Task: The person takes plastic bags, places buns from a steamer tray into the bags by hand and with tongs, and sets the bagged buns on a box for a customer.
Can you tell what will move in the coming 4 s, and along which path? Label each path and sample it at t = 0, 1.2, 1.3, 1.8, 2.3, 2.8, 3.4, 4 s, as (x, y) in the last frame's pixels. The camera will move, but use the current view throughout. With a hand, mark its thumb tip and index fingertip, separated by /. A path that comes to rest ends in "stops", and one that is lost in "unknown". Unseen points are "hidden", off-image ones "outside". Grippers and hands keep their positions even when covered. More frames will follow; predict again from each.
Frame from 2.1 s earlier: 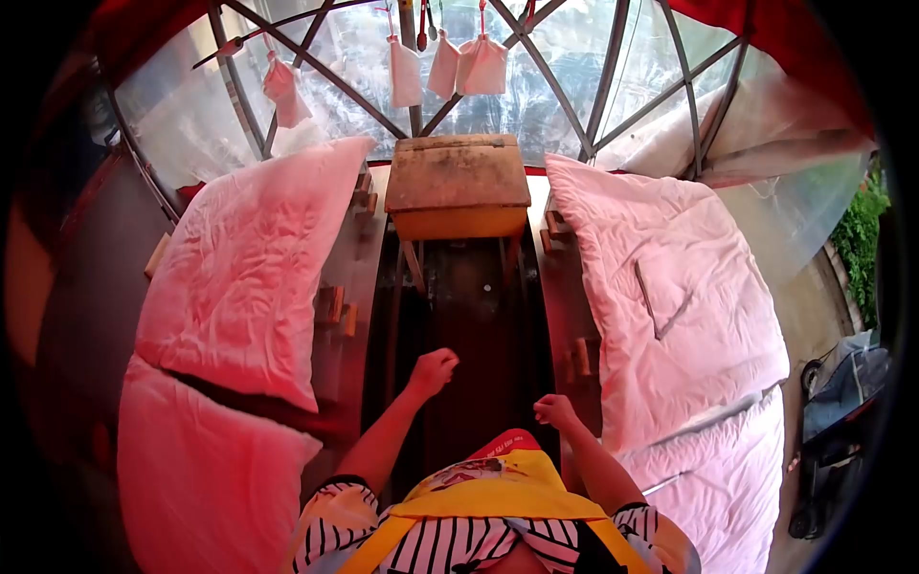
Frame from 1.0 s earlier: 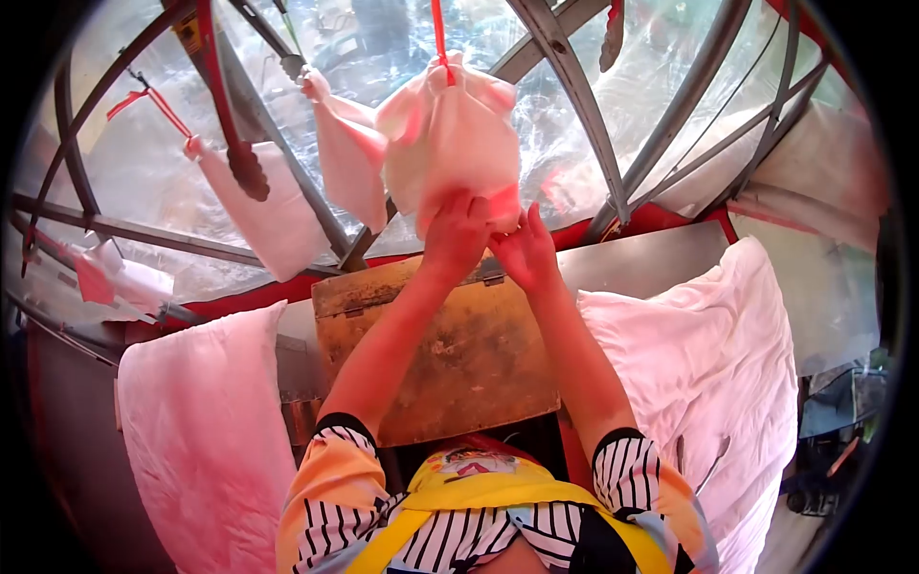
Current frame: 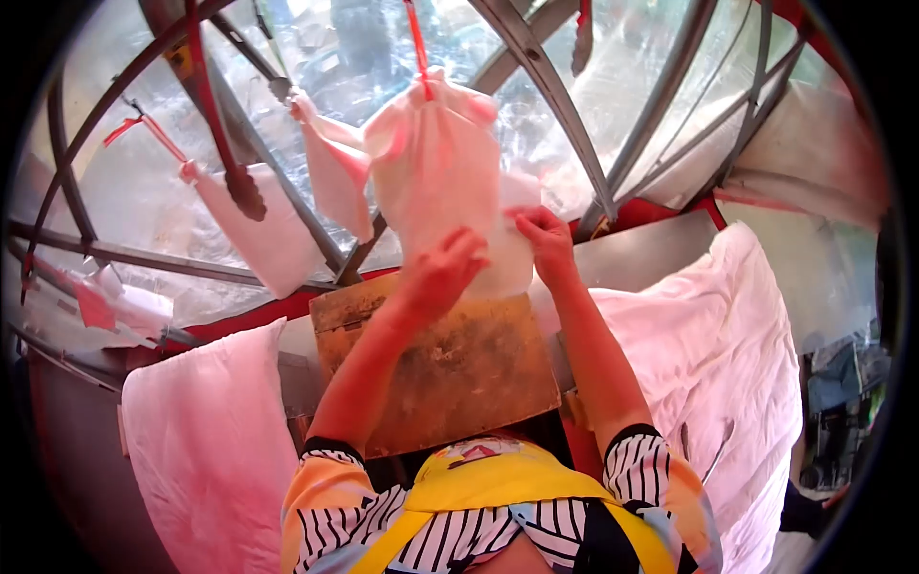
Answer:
clear plastic bag: (505, 237) (746, 466) (753, 468) (752, 460) (749, 453) (758, 441) (758, 422) (702, 390)
left hand: (485, 265)/(484, 246) (745, 454)/(740, 456) (746, 454)/(742, 456) (761, 448)/(758, 445) (757, 443)/(756, 437) (762, 421)/(764, 419) (765, 386)/(770, 388) (697, 352)/(700, 352)
right hand: (519, 217)/(516, 218) (756, 464)/(758, 457) (761, 465)/(763, 463) (766, 460)/(765, 463) (761, 444)/(757, 442) (765, 437)/(764, 435) (763, 446)/(769, 435) (686, 468)/(717, 450)

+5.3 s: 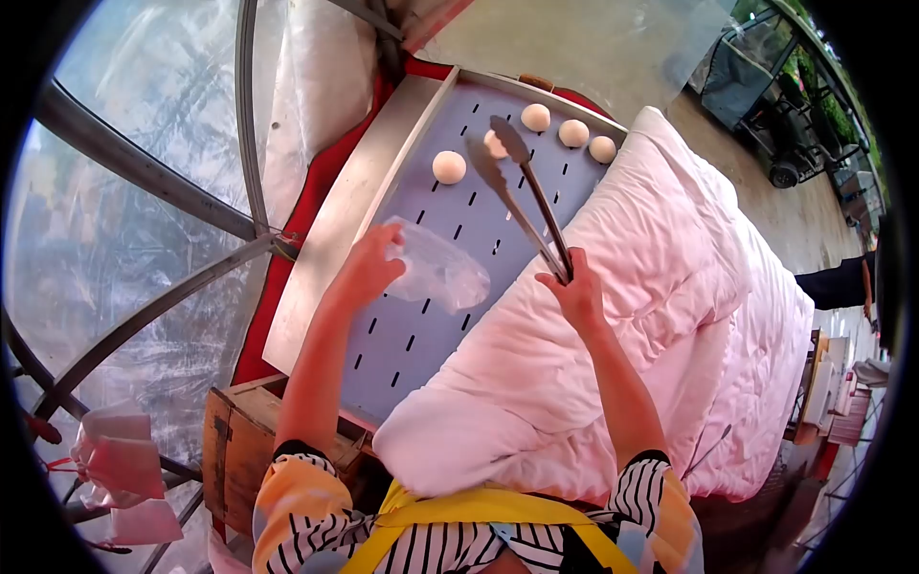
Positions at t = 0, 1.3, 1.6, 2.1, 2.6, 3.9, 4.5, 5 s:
clear plastic bag: (435, 267) (414, 260) (429, 248) (445, 224) (436, 231) (404, 254) (198, 353) (248, 352)
metal tongs: (526, 201) (467, 182) (473, 288) (502, 241) (507, 178) (658, 342) (251, 236) (406, 341)
pale pink quilt: (603, 323) (603, 323) (603, 323) (603, 323) (603, 323) (593, 325) (500, 251) (557, 279)
round steamed bun: (449, 168) (446, 155) (435, 243) (446, 210) (431, 215) (420, 256) (200, 335) (264, 363)
round steamed bun: (498, 143) (498, 143) (498, 143) (498, 143) (487, 150) (399, 253) (200, 360) (245, 344)
left hand: (400, 249)/(397, 220) (381, 271)/(389, 225) (399, 266)/(409, 209) (407, 255)/(409, 200) (405, 251)/(409, 196) (363, 245)/(363, 247) (169, 373)/(169, 365) (208, 363)/(205, 358)
right hand: (539, 277)/(568, 267) (489, 220)/(499, 208) (508, 329)/(506, 309) (544, 271)/(552, 242) (529, 226)/(536, 214) (623, 359)/(638, 365) (297, 267)/(306, 241) (420, 397)/(444, 369)

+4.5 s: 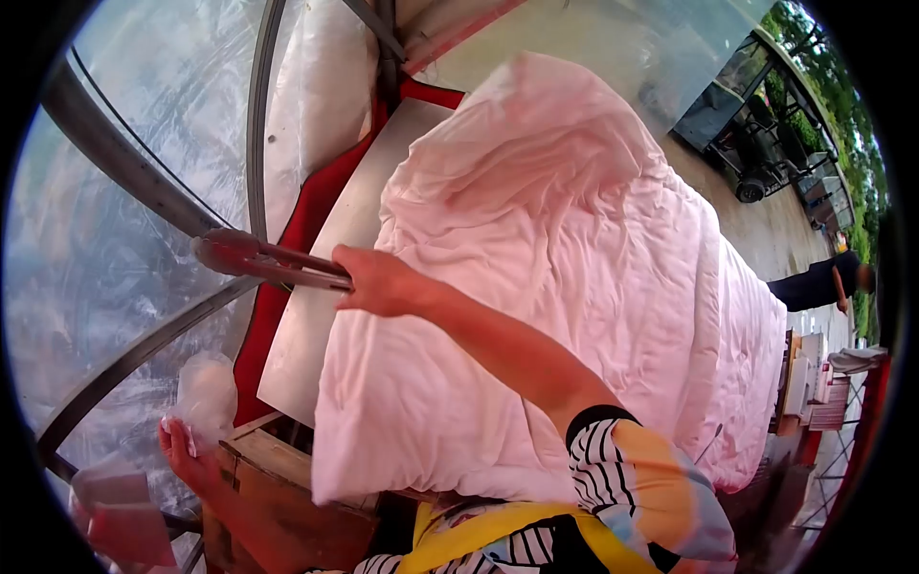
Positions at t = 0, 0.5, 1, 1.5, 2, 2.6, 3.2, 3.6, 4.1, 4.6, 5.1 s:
clear plastic bag: (204, 402) (277, 402) (623, 519) outside (742, 568) (757, 537) (801, 491) (815, 470) (836, 413) (839, 390) (837, 365)
metal tongs: (276, 263) (436, 375) (568, 390) (568, 390) (568, 390) (568, 390) hidden hidden hidden hidden hidden
pale pink quilt: (517, 280) (533, 195) stops
round steamed bun: (210, 382) (302, 413) outside outside hidden hidden hidden (815, 474) (837, 414) hidden hidden
round steamed bun: (205, 409) (269, 392) outside outside hidden hidden hidden (825, 472) (845, 420) hidden hidden
left hand: (171, 427)/(169, 418) (231, 419)/(225, 413) (628, 521)/(628, 521) outside/(729, 570) outside/(756, 567) (763, 536)/(764, 534) (806, 490)/(804, 491) (821, 461)/(823, 460) (840, 411)/(840, 410) (841, 385)/(841, 384) (839, 363)/(841, 360)
right hand: (348, 303)/(356, 272) (465, 432)/(487, 401) (623, 530)/(655, 501) outside (752, 570)/(750, 568) (781, 534)/(782, 530) (805, 496)/(806, 494) (820, 462)/(821, 460) (836, 421)/(837, 420) (844, 384)/(844, 382) (841, 362)/(841, 360)

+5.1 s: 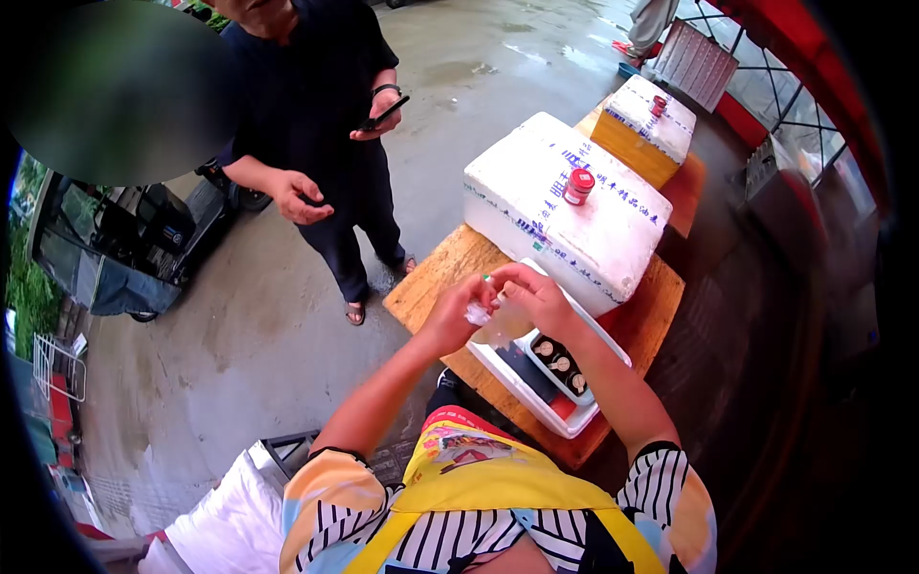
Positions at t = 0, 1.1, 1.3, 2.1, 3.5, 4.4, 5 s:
clear plastic bag: (503, 319) (539, 162) (537, 173) stops
left hand: (493, 311)/(482, 305) (525, 144)/(519, 144) (516, 162)/(518, 157) (548, 290)/(565, 256) (576, 518)/(571, 511) (610, 499)/(603, 498) (753, 567)/(752, 564)
right hand: (507, 289)/(497, 281) (560, 259)/(564, 254) (536, 346)/(540, 345) (517, 382)/(520, 379) (612, 552)/(605, 556) (650, 572)/outside outside

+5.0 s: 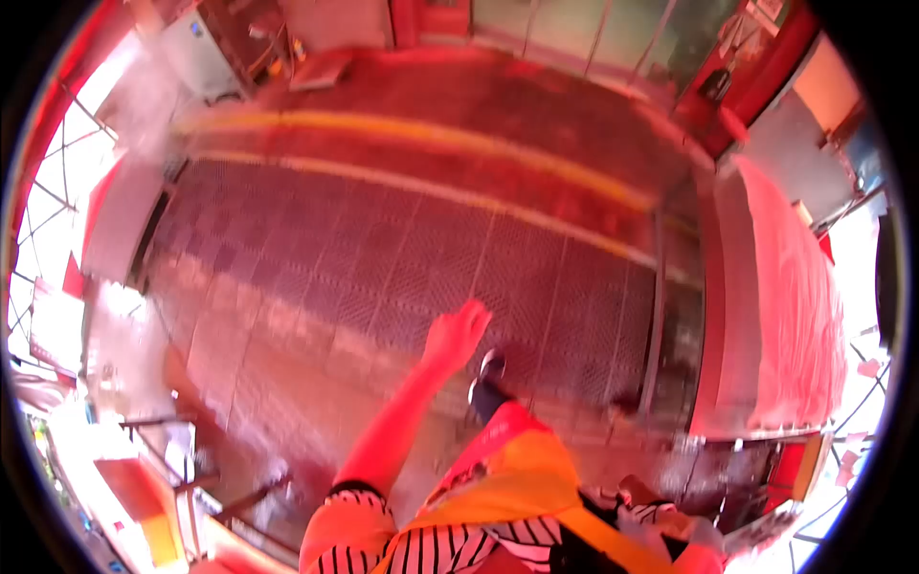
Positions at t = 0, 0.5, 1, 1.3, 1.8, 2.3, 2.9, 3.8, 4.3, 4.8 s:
left hand: (474, 326)/(467, 322) (363, 248)/(358, 245) (535, 42)/(531, 45) (521, 31)/(518, 35) (639, 22)/(639, 23) (651, 121)/(652, 121) (614, 221)/(622, 258) (543, 569)/(553, 565) outside outside
right hand: (614, 488)/(616, 484) (566, 185)/(568, 189) (645, 143)/(646, 146) (593, 17)/(593, 21) (589, 75)/(584, 82) (271, 39)/(287, 55) (241, 44)/(237, 43) (365, 514)/(356, 510) outside outside

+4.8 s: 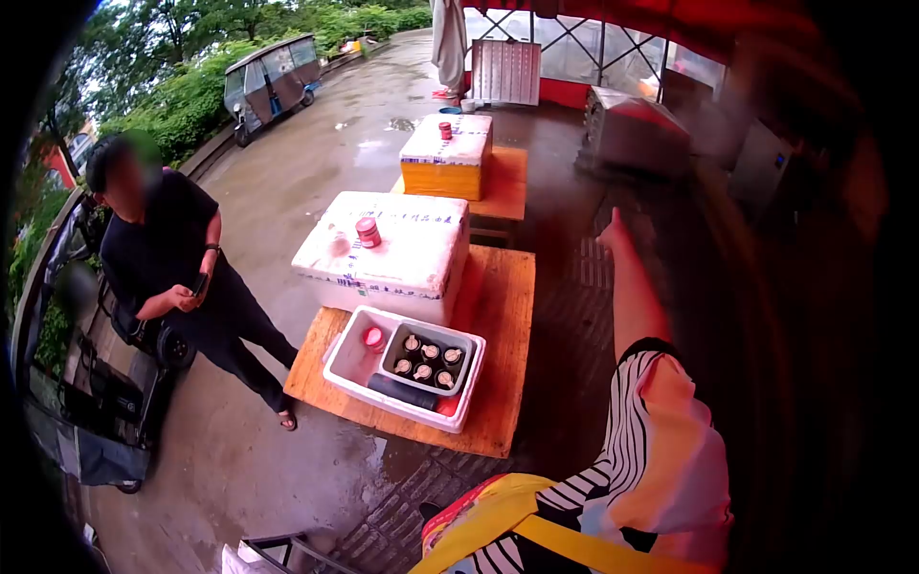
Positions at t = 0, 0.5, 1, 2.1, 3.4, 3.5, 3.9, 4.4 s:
clear plastic bag: (337, 244) (337, 244) (337, 244) (337, 244) (334, 241) (333, 240) (345, 229) (397, 245)
left hand: (348, 540)/(336, 540) (343, 466)/(330, 458) (321, 442)/(310, 440) (320, 411)/(314, 418) (323, 243)/(318, 244) (322, 242)/(319, 245) (327, 221)/(331, 217) (382, 243)/(380, 242)
right hand: (596, 241)/(613, 208) (601, 191)/(612, 157) (598, 216)/(608, 191) (566, 227)/(575, 194) (466, 475)/(495, 458) (468, 484)/(498, 470) (453, 461)/(475, 453) (460, 497)/(483, 492)

